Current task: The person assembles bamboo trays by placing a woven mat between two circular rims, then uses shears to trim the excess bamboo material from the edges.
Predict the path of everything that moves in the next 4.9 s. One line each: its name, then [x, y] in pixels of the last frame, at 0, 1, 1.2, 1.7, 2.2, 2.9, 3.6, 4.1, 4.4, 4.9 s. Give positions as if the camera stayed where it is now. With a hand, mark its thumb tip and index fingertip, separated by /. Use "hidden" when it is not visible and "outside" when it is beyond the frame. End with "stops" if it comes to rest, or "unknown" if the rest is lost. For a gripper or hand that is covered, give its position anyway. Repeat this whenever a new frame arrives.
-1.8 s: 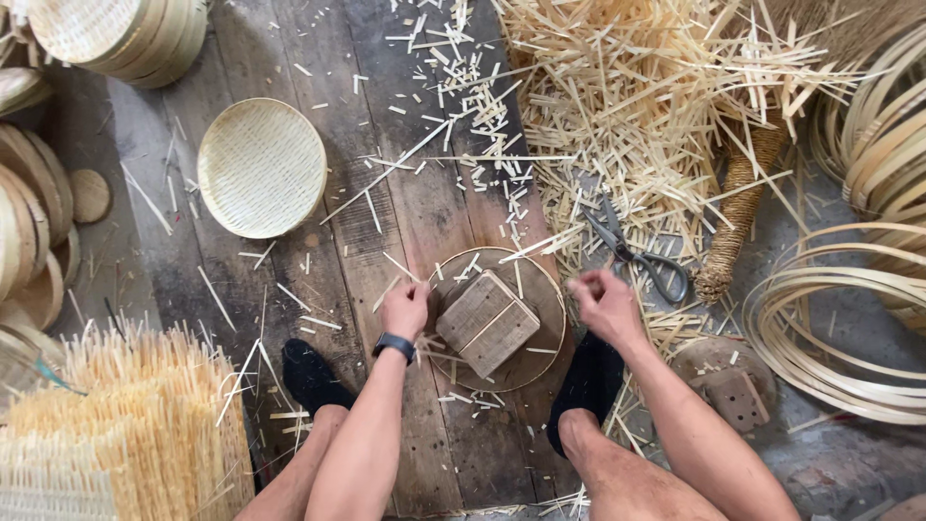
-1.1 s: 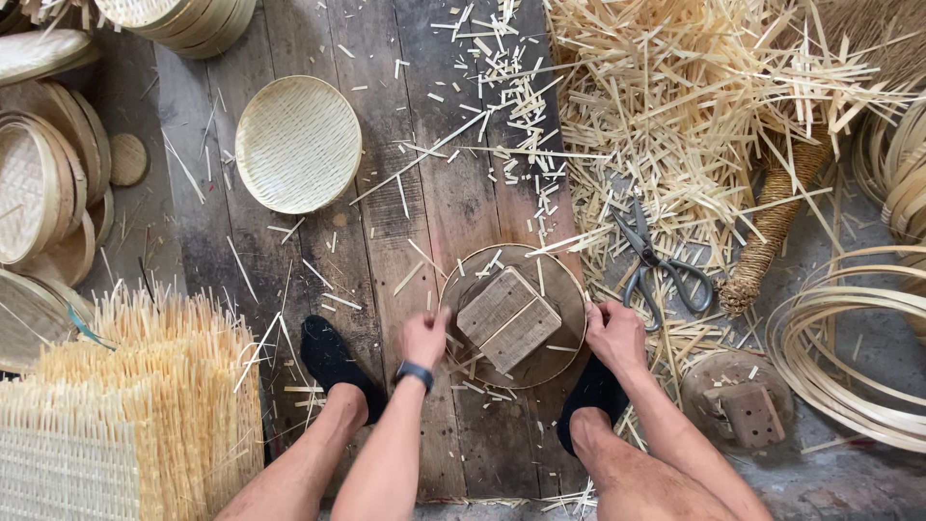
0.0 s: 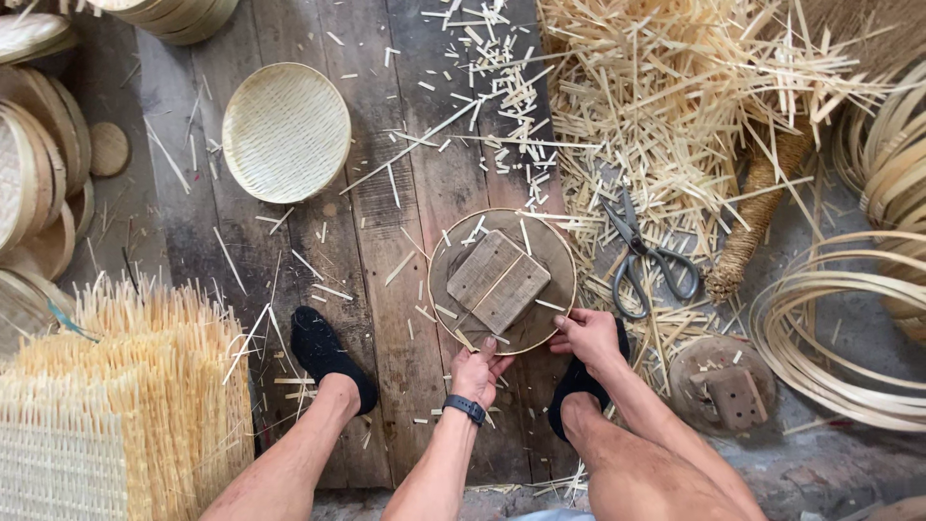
round wooden mold with block handle: [501, 282] [539, 222] [546, 221] [536, 234] [531, 243] [501, 264] [500, 272] [552, 293] [505, 286] [458, 311]
round woven bamboo tray: [501, 282] [512, 204] [519, 203] [510, 208] [504, 214] [477, 227] [477, 231] [392, 260] [414, 263] [500, 249]
left hand: [492, 339]/[490, 335] [495, 233]/[487, 208] [493, 225]/[485, 195] [481, 220]/[479, 199] [474, 215]/[472, 205] [453, 201]/[452, 208] [451, 207]/[455, 242] [297, 222]/[320, 252] [309, 237]/[342, 244] [417, 267]/[433, 261]
right hand: [556, 318]/[552, 318] [509, 269]/[580, 216] [504, 269]/[584, 219] [498, 276]/[573, 223] [492, 283]/[580, 227] [474, 299]/[561, 233] [478, 314]/[561, 234] [597, 294]/[563, 277] [559, 280]/[531, 283] [557, 308]/[558, 303]

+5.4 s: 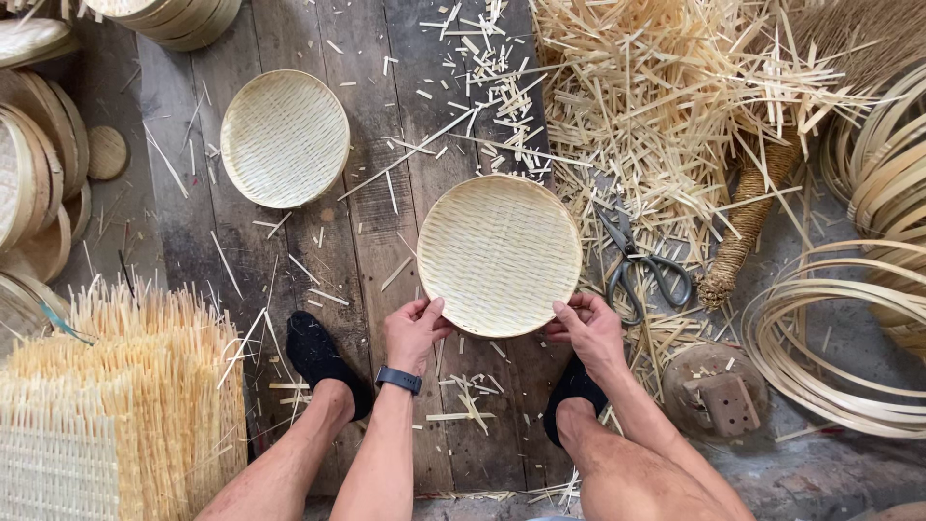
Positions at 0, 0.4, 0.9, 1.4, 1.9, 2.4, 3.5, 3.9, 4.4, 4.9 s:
round woven bamboo tray: [499, 256] [501, 259] [501, 254] [444, 211] [269, 132] [268, 128] [282, 146] stops
square woven bamboo mat: [58, 460] [58, 460] [58, 460] [58, 460] [58, 460] [58, 460] outside [451, 292] [483, 282] [484, 280]
left hand: [441, 302]/[441, 299] [434, 292]/[425, 278] [544, 328]/[548, 293] [419, 282]/[428, 267] [313, 193]/[316, 176] [312, 199]/[302, 176] [317, 419]/[330, 396] [471, 360]/[480, 333] [417, 289]/[405, 280] [424, 295]/[390, 266]
right hand: [557, 304]/[561, 301] [546, 330]/[554, 324] [571, 329]/[578, 323] [570, 328]/[575, 325] [566, 332]/[572, 327] [564, 329]/[569, 324] [538, 324]/[537, 338] [578, 279]/[550, 288] [548, 286]/[555, 275] [554, 282]/[561, 274]

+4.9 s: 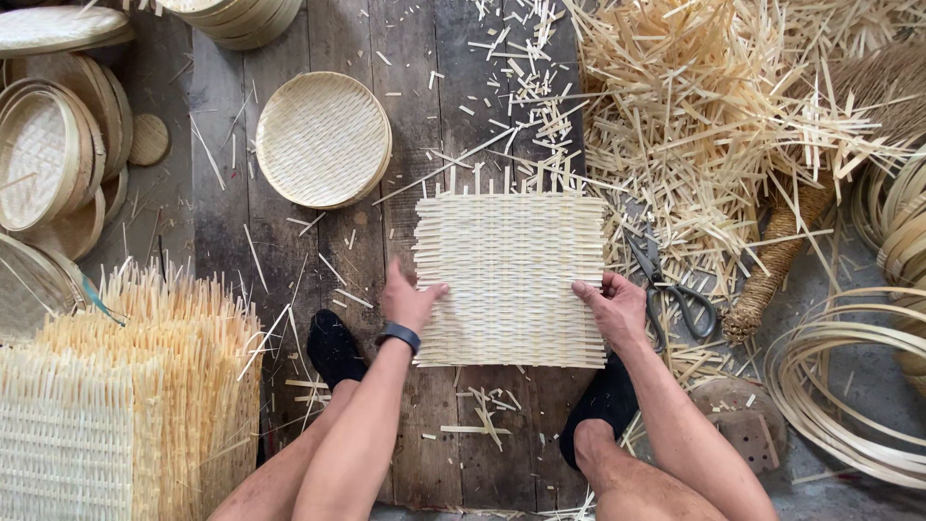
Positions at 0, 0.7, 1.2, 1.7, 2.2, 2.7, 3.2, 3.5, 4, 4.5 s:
square woven bamboo mat: [509, 278] [512, 270] [509, 260] [502, 257] [520, 257] stops
thin bamboo rim hoop: hidden hidden hidden [913, 381] [864, 339] [666, 260] [618, 520] [632, 496] [545, 325] [540, 341]
left hand: [450, 289]/[418, 259] [501, 347]/[527, 291] [511, 346]/[531, 281] [504, 345]/[524, 278] [552, 311]/[537, 257] [480, 204]/[507, 214] [533, 272]/[556, 345] [491, 283]/[506, 354] [398, 254]/[425, 265] [421, 250]/[426, 281]
right hand: [577, 285]/[583, 279] [580, 281]/[585, 278] [607, 272]/[617, 269] outside outside [677, 378]/[681, 321] [547, 398]/[542, 381] [531, 351]/[533, 350] [715, 251]/[662, 264] [672, 251]/[641, 289]

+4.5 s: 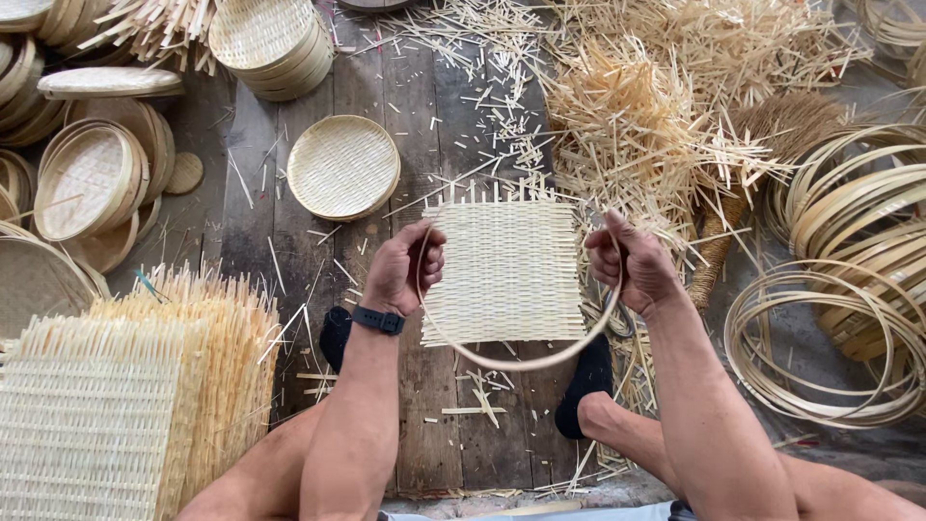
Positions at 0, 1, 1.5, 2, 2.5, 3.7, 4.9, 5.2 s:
square woven bamboo mat: [502, 269] [502, 269] [502, 269] [502, 269] [502, 269] [493, 234] [492, 254] [491, 260]
thin bamboo rim hoop: [521, 289] [502, 249] [494, 257] [494, 257] [493, 258] [498, 246] [493, 252] [492, 260]
left hand: [427, 218]/[430, 243] [412, 228]/[427, 241] [432, 266]/[426, 258] [433, 264]/[426, 255] [432, 265]/[425, 261] [488, 203]/[482, 190] [491, 198]/[485, 207] [492, 204]/[484, 212]
right hand: [612, 214]/[594, 246] [583, 228]/[579, 237] [553, 253]/[556, 232] [553, 255]/[562, 248] [553, 256]/[561, 250] [465, 311]/[466, 260] [505, 193]/[506, 194] [528, 197]/[533, 222]

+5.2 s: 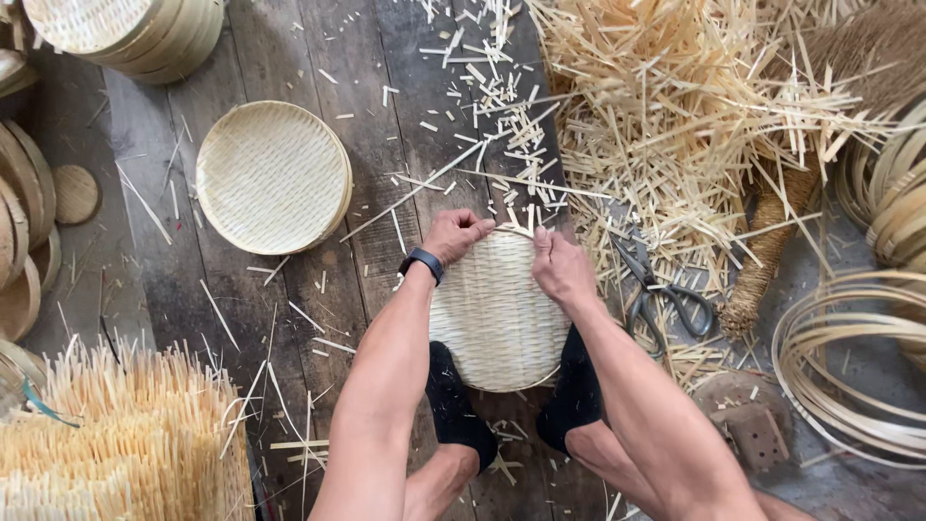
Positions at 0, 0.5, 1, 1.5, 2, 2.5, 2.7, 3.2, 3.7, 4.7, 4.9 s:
round wooden mold with block handle: hidden hidden hidden hidden [501, 363] [499, 354] [499, 350] [521, 333] stops
square woven bamboo mat: [496, 308] [501, 314] [501, 320] [453, 329] [494, 364] [490, 355] [490, 351] [516, 330] [523, 336] [525, 344] [526, 345]
thin bamboo rim hoop: [498, 308] [502, 314] [504, 318] [453, 324] [501, 366] [498, 359] [497, 355] [520, 335] stops
large metal shears: [654, 288] [654, 288] [654, 288] [654, 288] [644, 306] [632, 307] [645, 328] [647, 340] [661, 338] [603, 299] [604, 295]
left hand: [491, 224]/[481, 233] [475, 215]/[465, 207] [429, 260]/[433, 264] [430, 291]/[394, 284] [495, 443]/[505, 431] [538, 376]/[453, 321] [536, 373]/[477, 305] [550, 377]/[531, 290] [510, 370]/[549, 326] [563, 345]/[510, 287] [564, 356]/[519, 290]
right hand: [540, 227]/[548, 251] [496, 218]/[510, 220] [446, 243]/[478, 250] [679, 283]/[694, 272] [650, 355]/[669, 337] [633, 353]/[647, 337] [632, 366]/[651, 357] [634, 357]/[648, 363] [641, 353]/[660, 352] [620, 308]/[642, 308] [608, 309]/[637, 298]

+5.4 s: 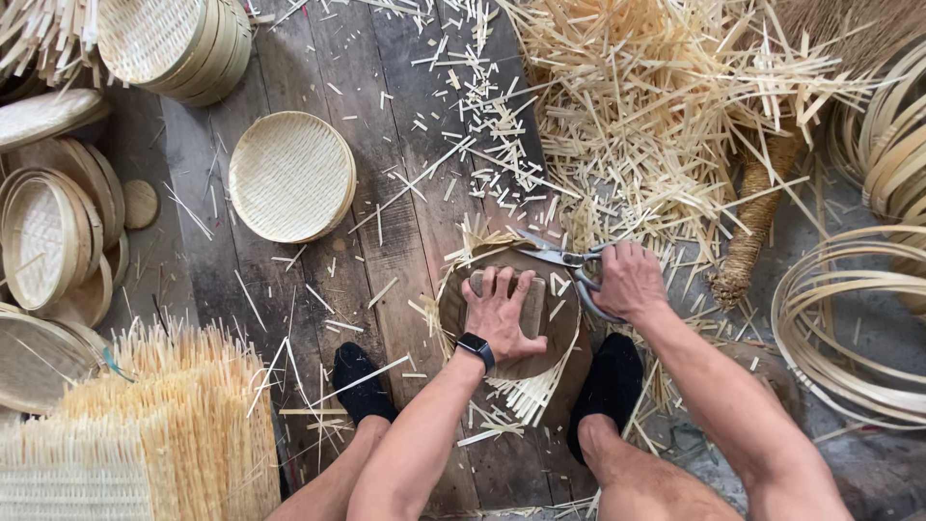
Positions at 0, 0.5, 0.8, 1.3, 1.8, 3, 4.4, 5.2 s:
large metal shears: [574, 262] [575, 267] [583, 268] [582, 278] [588, 279] [570, 275] [579, 274] [580, 275]
left hand: [540, 350]/[527, 276] [540, 331]/[476, 262] [536, 342]/[487, 264] [528, 355]/[501, 264] [553, 317]/[489, 270] [529, 355]/[521, 286] [540, 330]/[501, 272] [535, 322]/[481, 272]
right hand: [598, 276]/[619, 266] [599, 277]/[615, 269] [596, 282]/[617, 263] [593, 299]/[619, 274] [599, 294]/[625, 280] [586, 287]/[609, 268] [587, 282]/[603, 260] [602, 292]/[622, 272]

